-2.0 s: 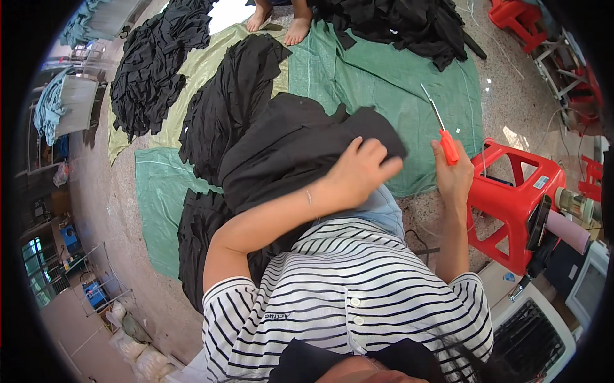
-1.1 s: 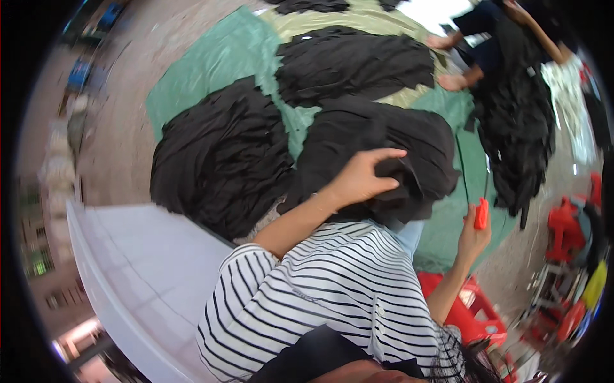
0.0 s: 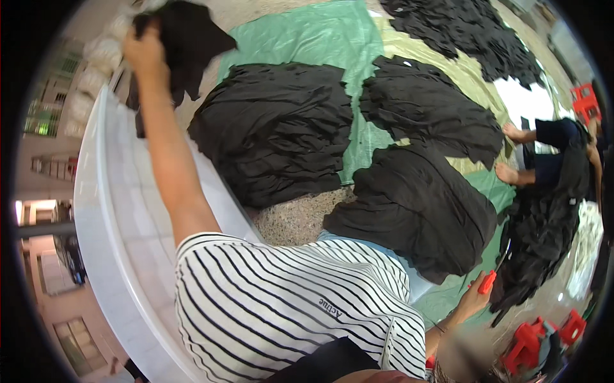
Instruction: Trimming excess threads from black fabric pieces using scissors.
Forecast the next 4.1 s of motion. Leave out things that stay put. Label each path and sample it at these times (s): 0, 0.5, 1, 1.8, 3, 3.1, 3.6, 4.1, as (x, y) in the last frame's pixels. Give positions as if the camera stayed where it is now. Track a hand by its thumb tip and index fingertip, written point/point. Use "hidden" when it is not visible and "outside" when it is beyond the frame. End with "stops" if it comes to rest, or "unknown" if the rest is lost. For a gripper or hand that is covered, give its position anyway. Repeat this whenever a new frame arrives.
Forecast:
red-handled thread trimmer: (490, 277) (465, 292) (465, 267) (512, 323) (447, 282) (439, 288) (430, 286) (450, 299)
black fabric piece: (422, 206) (422, 206) (449, 222) (482, 251) (435, 227) (419, 223) (415, 218) (427, 203)
left hand: (158, 19)/(143, 20) (428, 167)/(431, 164) (415, 212)/(438, 191) (410, 166)/(408, 163) (442, 222)/(455, 218) (435, 229)/(446, 223) (439, 218)/(436, 214) (438, 249)/(459, 244)
right hand: (483, 272)/(489, 272) (462, 287)/(460, 293) (459, 261)/(458, 265) (509, 310)/(518, 306) (440, 284)/(453, 282) (432, 291)/(442, 291) (423, 289)/(428, 298) (441, 297)/(444, 302)

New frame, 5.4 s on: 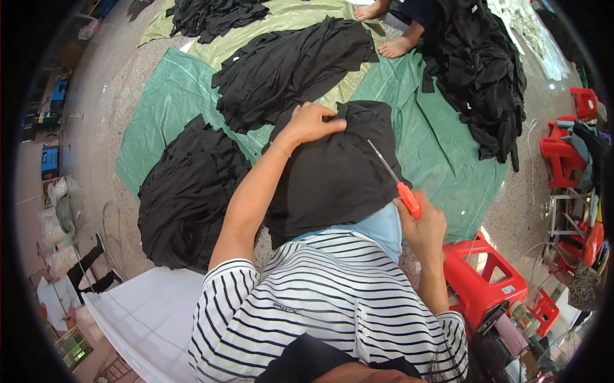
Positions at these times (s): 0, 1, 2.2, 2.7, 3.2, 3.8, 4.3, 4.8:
red-handled thread trimmer: (405, 192) (409, 196) (402, 223) (415, 223) (410, 228) (406, 224) (407, 229) (449, 217)
black fabric piece: (331, 170) (336, 175) (336, 178) (332, 177) (330, 160) stops
left hand: (341, 122)/(331, 121) (358, 142)/(357, 135) (368, 163)/(372, 163) (369, 172)/(380, 167) (374, 175)/(376, 172) (377, 166)/(377, 162) (347, 183)/(360, 163) (379, 188)/(380, 183)
right hand: (396, 200)/(408, 198) (404, 205)/(414, 202) (395, 232)/(409, 238) (407, 231)/(418, 235) (404, 237)/(416, 241) (400, 234)/(411, 240) (399, 236)/(410, 237) (438, 220)/(444, 220)

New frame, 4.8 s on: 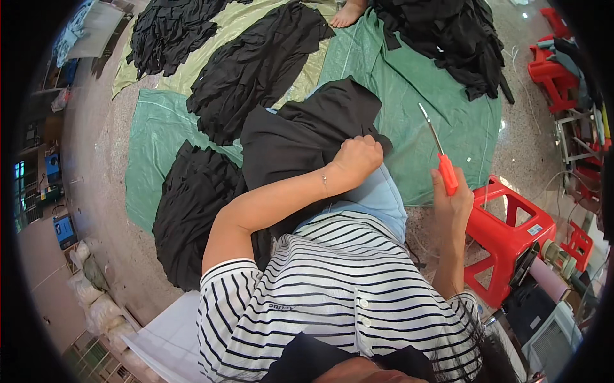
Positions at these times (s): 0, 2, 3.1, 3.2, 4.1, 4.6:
red-handled thread trimmer: (445, 166) (384, 127) (457, 166) (457, 163) (459, 163) (402, 98)
black fabric piece: (307, 144) (175, 258) hidden hidden hidden hidden
black fabric piece: hidden (239, 211) (284, 173) (282, 172) (306, 157) (318, 148)
left hand: (366, 156)/(365, 150) (157, 226)/(159, 228) (277, 159)/(273, 164) (275, 156)/(273, 163) (398, 202)/(412, 178) (259, 159)/(253, 157)
right hand: (433, 172)/(441, 171) (376, 137)/(384, 128) (444, 172)/(451, 168) (445, 170)/(451, 166) (451, 167)/(458, 164) (394, 111)/(401, 93)

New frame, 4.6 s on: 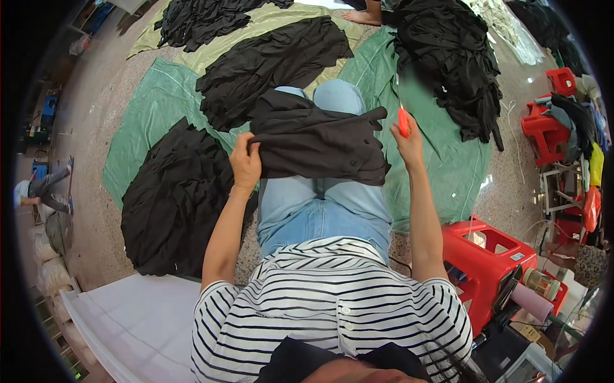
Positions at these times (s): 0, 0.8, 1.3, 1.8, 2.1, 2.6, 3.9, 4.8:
red-handled thread trimmer: (403, 117) (375, 103) (361, 113) (406, 68) (402, 155) (388, 182) (402, 175) (403, 217)
black fabric piece: (317, 144) (315, 163) (309, 183) (320, 136) (302, 131) (300, 126) (312, 131) (313, 122)
left hand: (256, 140)/(251, 136) (290, 140)/(282, 126) (282, 196)/(278, 202) (317, 114)/(321, 107) (346, 140)/(350, 130) (341, 131)/(343, 128) (366, 123)/(365, 121) (368, 153)/(362, 148)
right hand: (393, 128)/(402, 112) (370, 127)/(370, 105) (363, 133)/(361, 107) (402, 80)/(413, 63) (393, 165)/(401, 150) (381, 191)/(397, 192) (395, 181)/(407, 185) (398, 223)/(410, 227)

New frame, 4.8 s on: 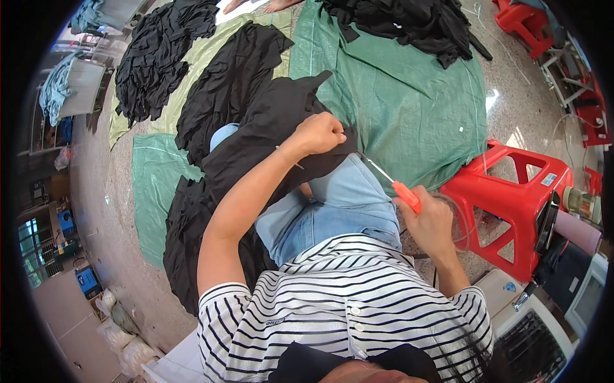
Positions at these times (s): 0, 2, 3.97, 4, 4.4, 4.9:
red-handled thread trimmer: (401, 191) (386, 101) hidden hidden hidden hidden
black fabric piece: (273, 139) (144, 345) hidden hidden hidden hidden
stack of black fabric pieces: (228, 86) (228, 86) (241, 88) (240, 88) (235, 83) (236, 84)
left hand: (342, 138)/(336, 136) (104, 361)/(103, 372) (256, 60)/(253, 41) (254, 59)/(251, 43) (220, 69)/(215, 67) (271, 59)/(264, 40)
right hand: (397, 200)/(413, 198) (379, 111)/(387, 101) (331, 111)/(333, 103) (331, 111)/(333, 103) (323, 112)/(324, 103) (332, 110)/(333, 101)

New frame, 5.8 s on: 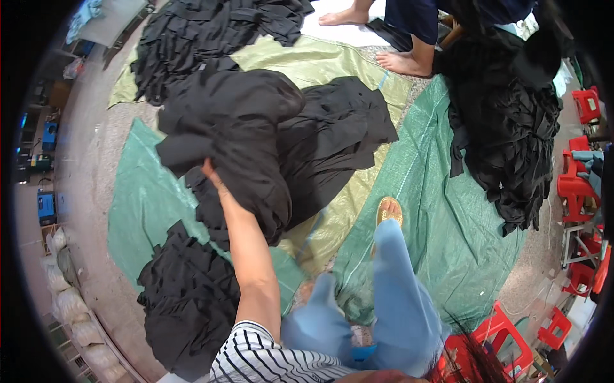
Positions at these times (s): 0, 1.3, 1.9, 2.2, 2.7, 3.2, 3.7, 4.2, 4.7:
red-handled thread trimmer: hidden (473, 337) (434, 336) (442, 333) outside (479, 301) outside outside outside
stack of black fabric pieces: (240, 139) outside outside outside stops
black fabric piece: hidden outside outside (366, 382) outside outside outside outside outside
left hand: (209, 149)/(220, 133) (356, 382)/(359, 380) outside/(338, 379) outside outside outside (396, 362)/(390, 350) (400, 368)/(406, 374) (403, 359)/(418, 353)
right hand: (425, 326)/(438, 314) (463, 341)/(474, 332) (427, 343)/(443, 332) (424, 342)/(432, 329) outside (466, 311)/(490, 290) outside outside outside

